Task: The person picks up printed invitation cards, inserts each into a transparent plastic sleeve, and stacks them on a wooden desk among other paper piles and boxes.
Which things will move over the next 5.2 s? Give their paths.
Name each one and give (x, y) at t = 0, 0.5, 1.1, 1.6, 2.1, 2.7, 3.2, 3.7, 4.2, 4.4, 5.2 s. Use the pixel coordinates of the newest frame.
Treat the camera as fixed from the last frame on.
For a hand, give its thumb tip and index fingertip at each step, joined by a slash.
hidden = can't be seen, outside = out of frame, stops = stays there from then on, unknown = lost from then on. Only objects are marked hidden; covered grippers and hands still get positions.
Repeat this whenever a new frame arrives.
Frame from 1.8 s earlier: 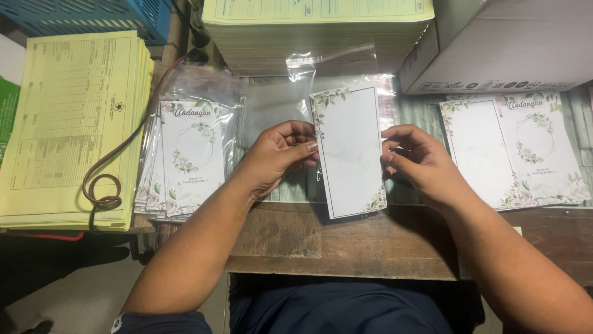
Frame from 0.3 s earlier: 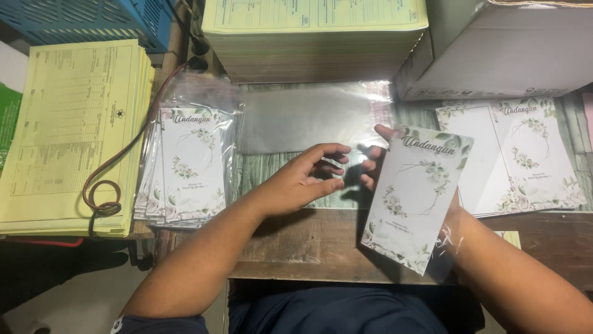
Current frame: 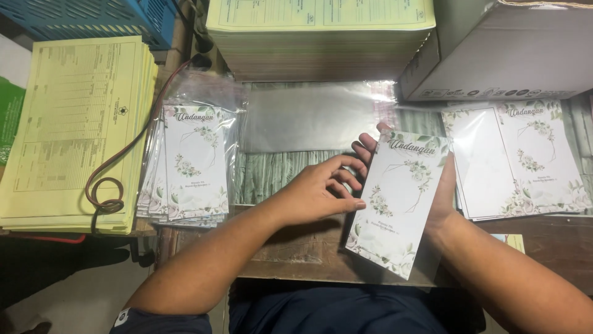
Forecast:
floral invitation card in clear sleeve: (398, 202) (306, 186) (200, 160) (209, 158) (195, 159) stops
white floral invitation card: (517, 159) (517, 159) (517, 159) (517, 159) (517, 159) (524, 159) (394, 164) (369, 183) (353, 184) (356, 178) (334, 198)
left hand: (363, 208)/(365, 174) (285, 189)/(292, 161) (167, 160)/(170, 149) (206, 151)/(207, 141) (316, 179)/(305, 181) (320, 171)/(307, 174) (315, 171)/(303, 116) (323, 195)/(328, 162) (322, 191)/(325, 144) (318, 182)/(317, 124) (329, 201)/(329, 154)
right hand: (424, 136)/(379, 124) (424, 153)/(383, 127) (423, 143)/(381, 130) (410, 153)/(377, 144) (435, 164)/(463, 142) (479, 162)/(481, 131) (467, 157)/(471, 122) (417, 175)/(414, 150) (348, 230)/(338, 187) (340, 231)/(335, 192) (364, 199)/(354, 182)

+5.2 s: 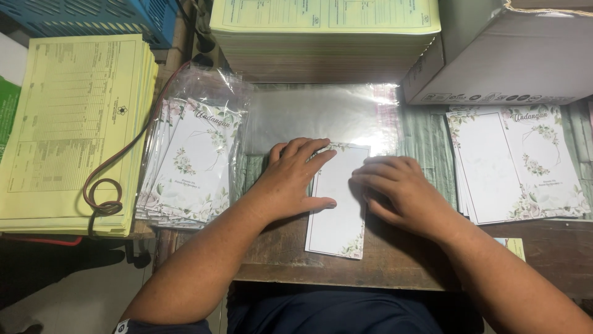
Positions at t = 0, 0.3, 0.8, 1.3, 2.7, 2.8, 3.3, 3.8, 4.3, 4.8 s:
white floral invitation card: (337, 200) (339, 201) (339, 201) (342, 200) (343, 203) (344, 208) (390, 247) (377, 256) (386, 268) (375, 185)
clear plastic sleeve: (323, 115) (323, 115) (323, 115) (323, 115) (323, 115) (323, 115) (323, 115) (323, 123) (331, 174) (323, 154)
left hand: (332, 203)/(332, 156) (328, 234)/(333, 157) (326, 238)/(333, 152) (332, 235)/(335, 153) (335, 248)/(356, 153) (345, 242)/(355, 147) (316, 165)/(324, 145) (320, 170)/(323, 155) (323, 156)/(329, 153) (304, 144)/(308, 140)
right hand: (367, 201)/(357, 184) (376, 192)/(368, 167) (376, 273)/(368, 264) (378, 197)/(378, 164) (352, 190)/(354, 199) (358, 189)/(363, 208) (380, 202)/(393, 221) (371, 225)/(391, 236) (381, 254)/(398, 252) (401, 181)/(404, 187)

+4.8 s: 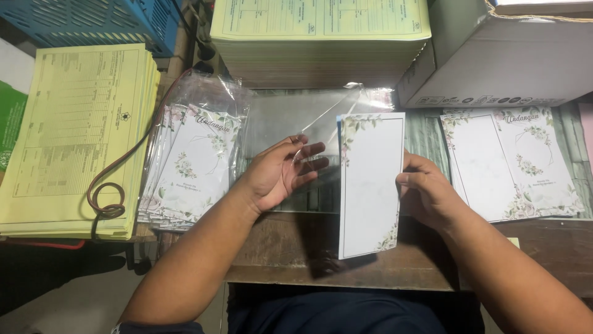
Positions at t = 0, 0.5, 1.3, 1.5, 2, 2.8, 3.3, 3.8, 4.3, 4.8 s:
white floral invitation card: (372, 184) (345, 216) (372, 193) (365, 213) (348, 229) (393, 200) (405, 125) (410, 120) (396, 127) (370, 159)
clear plastic sleeve: (320, 153) (323, 172) (321, 154) (318, 160) (318, 192) (320, 209) (315, 237) (320, 243) (316, 244) (308, 240)
left hand: (303, 145)/(306, 142) (287, 126)/(313, 139) (299, 139)/(313, 127) (300, 141)/(313, 127) (304, 142)/(316, 133) (317, 153)/(320, 138) (333, 187)/(336, 172) (332, 190)/(337, 167) (332, 187)/(336, 165) (330, 185)/(333, 165)
right hand: (397, 180)/(401, 186) (371, 198)/(367, 205) (395, 173)/(383, 174) (380, 187)/(379, 191) (364, 207)/(360, 216) (414, 183)/(413, 187) (400, 163)/(403, 148) (405, 156)/(408, 142) (407, 159)/(408, 144) (383, 185)/(375, 173)

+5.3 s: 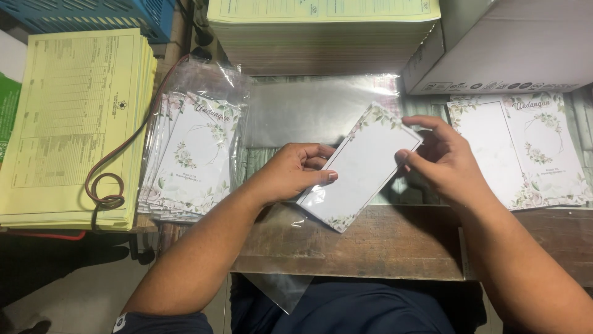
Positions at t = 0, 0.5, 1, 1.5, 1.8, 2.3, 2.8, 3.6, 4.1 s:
white floral invitation card: (360, 167) (354, 176) (329, 194) (325, 203) (323, 205) (321, 214) (317, 212) (312, 219) (351, 183)
clear plastic sleeve: (308, 230) (305, 223) (312, 210) (314, 209) (317, 209) (321, 212) (319, 210) (316, 215) (355, 178)
left hand: (335, 177)/(340, 159) (329, 179)/(330, 150) (329, 175)/(332, 152) (333, 179)/(337, 156) (335, 181)/(339, 157) (337, 181)/(339, 157) (335, 176)/(338, 153) (333, 168)/(334, 147) (332, 167)/(337, 155)
right hand: (399, 157)/(401, 123) (397, 161)/(396, 135) (390, 169)/(384, 162) (380, 176)/(375, 174) (378, 183)/(367, 166) (380, 191)/(366, 174) (384, 193)/(375, 192) (368, 198)/(359, 190) (418, 147)/(417, 127)

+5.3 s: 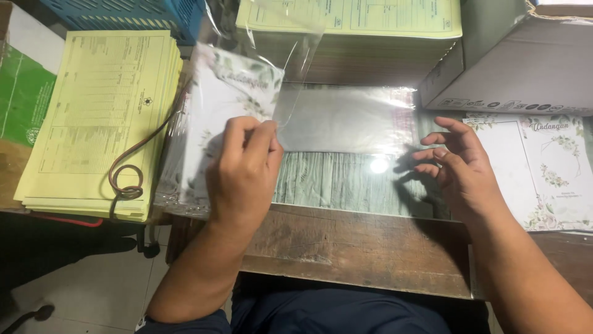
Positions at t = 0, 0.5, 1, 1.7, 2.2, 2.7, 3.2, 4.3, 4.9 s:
white floral invitation card: (230, 125) (225, 154) (219, 156) stops
clear plastic sleeve: (236, 109) (229, 142) (224, 144) stops
white floral invitation card: (530, 171) (530, 171) (530, 171) (530, 171) (530, 171) (545, 171) (540, 170) (510, 155) (406, 188)
left hand: (266, 134)/(271, 127) (260, 145)/(241, 144) (261, 146)/(250, 129) (317, 167)/(308, 157) (344, 168)/(352, 145) (349, 172)/(356, 156) (350, 174)/(357, 159) (351, 173)/(357, 157) (344, 169)/(331, 112)
right hand: (438, 151)/(437, 123) (414, 168)/(406, 145) (405, 176)/(398, 164) (407, 175)/(404, 163) (452, 166)/(467, 152) (473, 172)/(486, 165) (521, 161)/(529, 131) (487, 177)/(497, 165) (452, 170)/(462, 165)

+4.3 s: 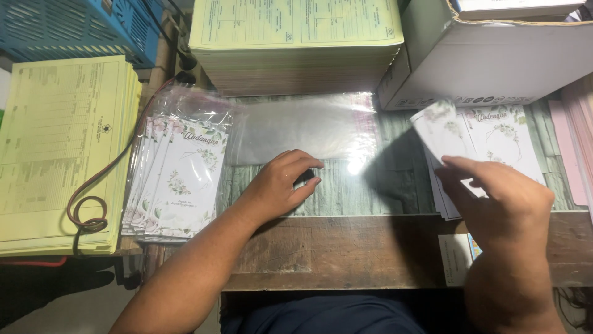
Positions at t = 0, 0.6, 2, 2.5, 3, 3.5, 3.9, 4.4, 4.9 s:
white floral invitation card: (456, 150) (370, 190) (339, 205) (337, 206) (338, 207) (334, 207) (339, 210) (337, 203) (354, 228)
left hand: (318, 181)/(322, 165) (312, 178)/(293, 124) (317, 204)/(315, 161) (309, 205)/(317, 166) (319, 213)/(319, 168) (322, 218)/(318, 163) (322, 216)/(319, 164) (321, 217)/(319, 161) (303, 169)/(311, 146)
right hand: (440, 172)/(446, 160) (412, 169)/(420, 163) (338, 247)/(322, 201) (330, 254)/(311, 201) (320, 227)/(327, 170) (349, 298)/(342, 223) (367, 219)/(370, 181) (349, 202)/(353, 164) (362, 215)/(349, 186)

